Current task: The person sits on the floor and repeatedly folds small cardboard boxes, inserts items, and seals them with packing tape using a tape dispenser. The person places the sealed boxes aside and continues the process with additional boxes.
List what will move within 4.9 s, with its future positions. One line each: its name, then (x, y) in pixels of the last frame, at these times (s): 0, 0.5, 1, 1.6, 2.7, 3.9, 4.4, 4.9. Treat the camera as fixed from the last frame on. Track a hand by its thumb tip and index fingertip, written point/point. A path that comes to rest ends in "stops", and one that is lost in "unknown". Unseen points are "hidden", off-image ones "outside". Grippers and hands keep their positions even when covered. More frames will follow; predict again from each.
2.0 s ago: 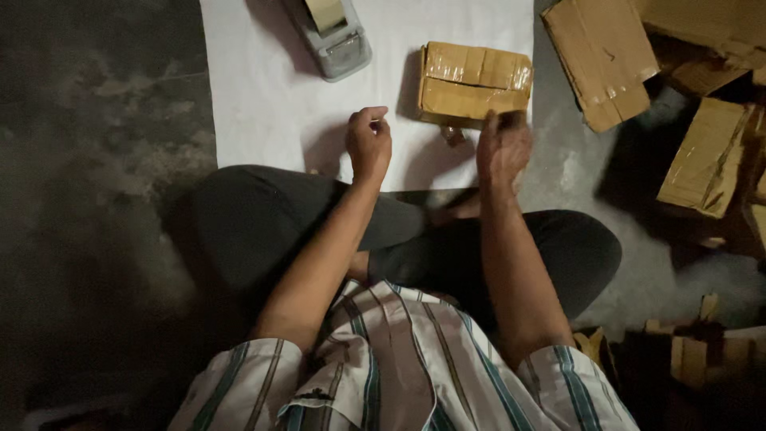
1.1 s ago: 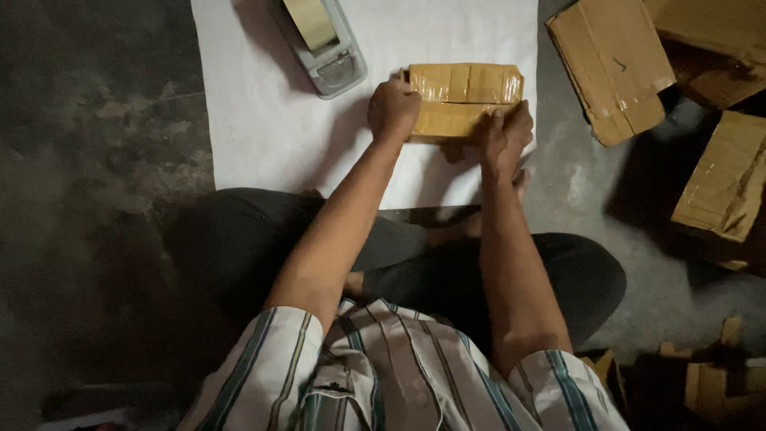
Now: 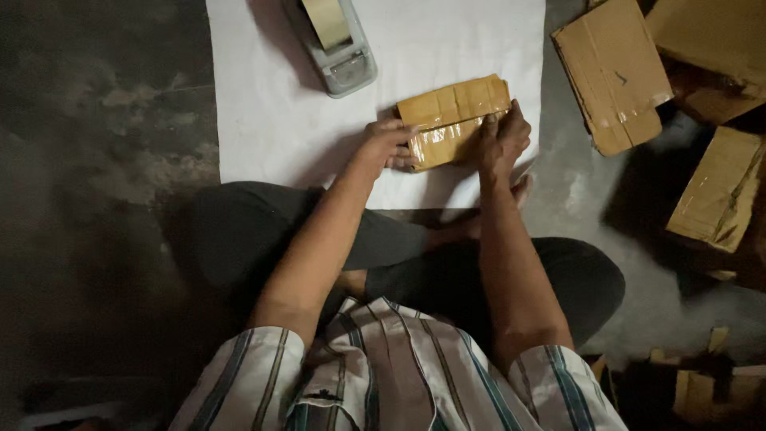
small taped cardboard box: (454, 121) (448, 113) (450, 114) (428, 81) (457, 123) (467, 132) (458, 130) (458, 131)
left hand: (413, 129)/(416, 129) (405, 127)/(404, 123) (410, 132)/(407, 129) (382, 81)/(381, 78) (406, 123)/(410, 116) (425, 137)/(421, 140) (418, 130)/(417, 131) (412, 135)/(416, 132)
right hand: (489, 117)/(517, 104) (428, 154)/(503, 96) (454, 115)/(500, 78) (344, 34)/(363, 43) (358, 74)/(372, 85) (437, 129)/(454, 133) (460, 117)/(484, 112) (404, 154)/(447, 109)

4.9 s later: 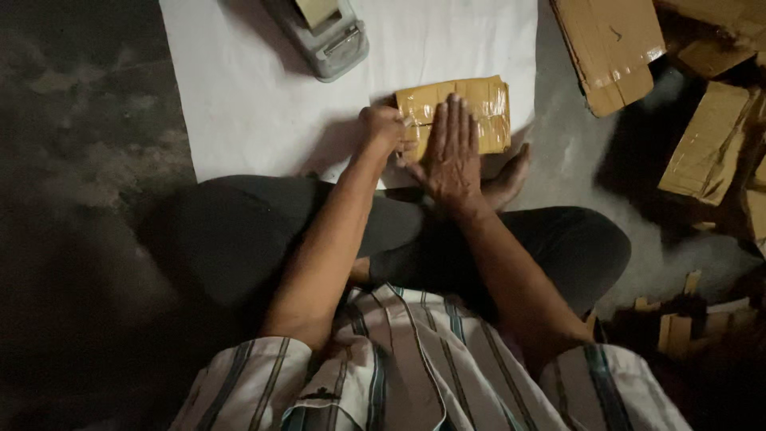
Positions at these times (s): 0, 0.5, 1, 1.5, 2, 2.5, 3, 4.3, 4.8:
small taped cardboard box: (452, 119) (422, 89) (428, 111) (439, 99) (457, 93) (441, 118) (450, 86) (471, 92) (473, 102)
left hand: (403, 124)/(407, 120) (389, 100)/(374, 89) (420, 137)/(371, 58) (426, 158)/(418, 64) (424, 83)/(430, 84) (405, 87)/(385, 61) (459, 73)/(429, 38) (484, 110)/(474, 55) (475, 114)/(469, 65)
right hand: (399, 153)/(444, 101) (440, 128)/(491, 95) (483, 102)/(491, 93) (526, 85)/(500, 74) (444, 121)/(505, 87) (467, 109)/(485, 101) (469, 117)/(482, 77) (518, 79)/(495, 69) (527, 87)/(499, 78)

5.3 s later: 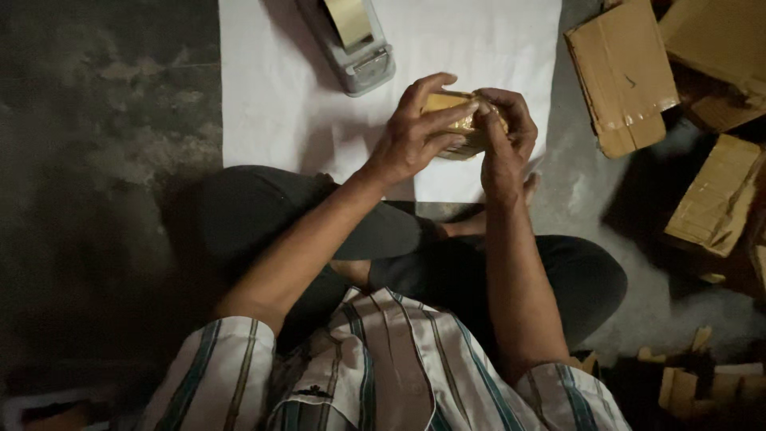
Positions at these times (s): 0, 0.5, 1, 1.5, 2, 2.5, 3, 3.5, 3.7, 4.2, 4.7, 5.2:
small taped cardboard box: (458, 122) (458, 123) (457, 159) (444, 153) (446, 154) (443, 154) (495, 143) (483, 139) (493, 155) (508, 150) (510, 148) (512, 156)
grey tape dispenser: (354, 38) (354, 38) (354, 38) (354, 38) (353, 21) (334, 8) (340, 19) stops
left hand: (463, 142)/(477, 103) (456, 144)/(469, 111) (492, 198)/(502, 169) (499, 176)/(505, 154) (495, 172)/(498, 137) (485, 171)/(487, 138) (505, 182)/(505, 134) (500, 172)/(511, 142) (495, 176)/(509, 155) (496, 169)/(494, 156) (496, 167)/(489, 148) (487, 161)/(495, 153)
right hand: (487, 107)/(484, 95) (494, 106)/(485, 94) (418, 44)/(422, 37) (382, 65)/(382, 48) (389, 74)/(386, 30) (362, 34)/outside (356, 42)/(358, 55) (318, 80)/(327, 88) (406, 98)/(412, 100) (525, 128)/(528, 123) (515, 129)/(527, 121) (542, 140)/(566, 101)

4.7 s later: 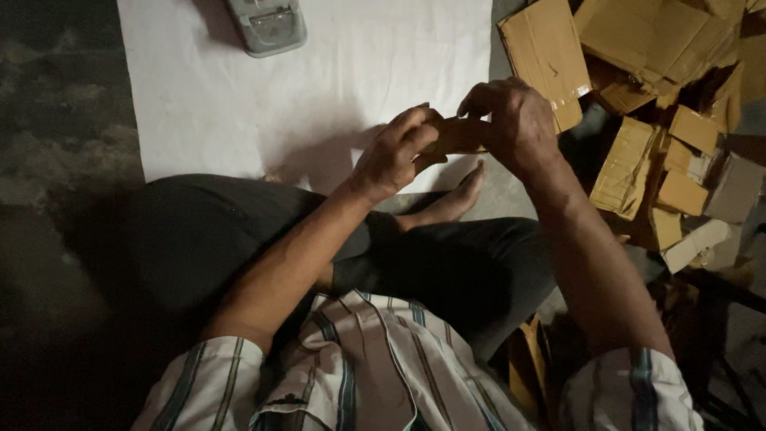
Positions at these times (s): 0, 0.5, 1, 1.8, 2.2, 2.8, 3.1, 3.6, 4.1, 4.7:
small taped cardboard box: (455, 135) (457, 143) (437, 144) (439, 89) (391, 119) (392, 106) (389, 99) (397, 125) (412, 109) (404, 99)
left hand: (443, 155)/(436, 136) (434, 149)/(442, 141) (440, 162)/(448, 134) (445, 107)/(439, 50) (350, 99)/(339, 104) (358, 94)/(329, 68) (372, 99)/(327, 60) (400, 175)/(389, 74) (378, 108)/(360, 59) (405, 82)/(382, 69)
right hand: (458, 116)/(468, 108) (480, 126)/(497, 88) (447, 147)/(451, 118) (480, 122)/(519, 70) (436, 131)/(441, 114) (434, 116)/(440, 94) (435, 110)/(441, 92) (419, 119)/(424, 87) (416, 138)/(428, 88) (433, 103)/(438, 64)

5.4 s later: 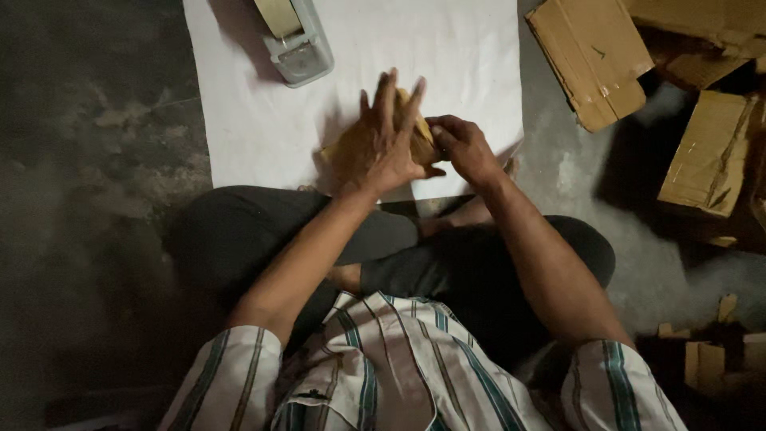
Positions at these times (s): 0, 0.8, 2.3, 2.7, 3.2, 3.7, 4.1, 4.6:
small taped cardboard box: (383, 141) (364, 121) (316, 130) (326, 126) (353, 119) (354, 120) stops
left hand: (444, 177)/(419, 77) (401, 148)/(408, 85) (362, 130)/(348, 72) (365, 135)/(348, 79) (390, 147)/(377, 95) (385, 160)/(404, 86) stops
right hand: (435, 126)/(429, 121) (451, 115)/(448, 109) (329, 63)/(331, 59) (330, 60)/(342, 68) (400, 59)/(406, 63) (420, 103)/(433, 74) (419, 103)/(417, 40) (412, 109)/(420, 54)

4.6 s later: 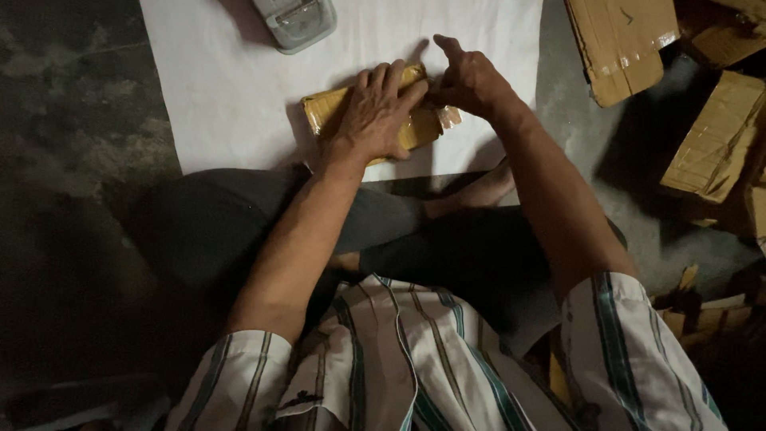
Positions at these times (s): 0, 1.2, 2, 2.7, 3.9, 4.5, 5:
small taped cardboard box: (371, 116) (372, 112) (409, 91) (392, 95) (408, 86) (416, 87) (404, 94)
left hand: (401, 160)/(423, 79) (400, 152)/(421, 53) (426, 98)/(399, 4) (388, 66)/(362, 26) (403, 75)/(382, 36) (405, 142)/(401, 36) (392, 140)/(399, 39)
right hand: (430, 100)/(442, 37) (404, 98)/(420, 64) (478, 92)/(473, 67) (421, 143)/(422, 131) (418, 79)/(447, 41) (419, 92)/(446, 31) (415, 116)/(413, 42)

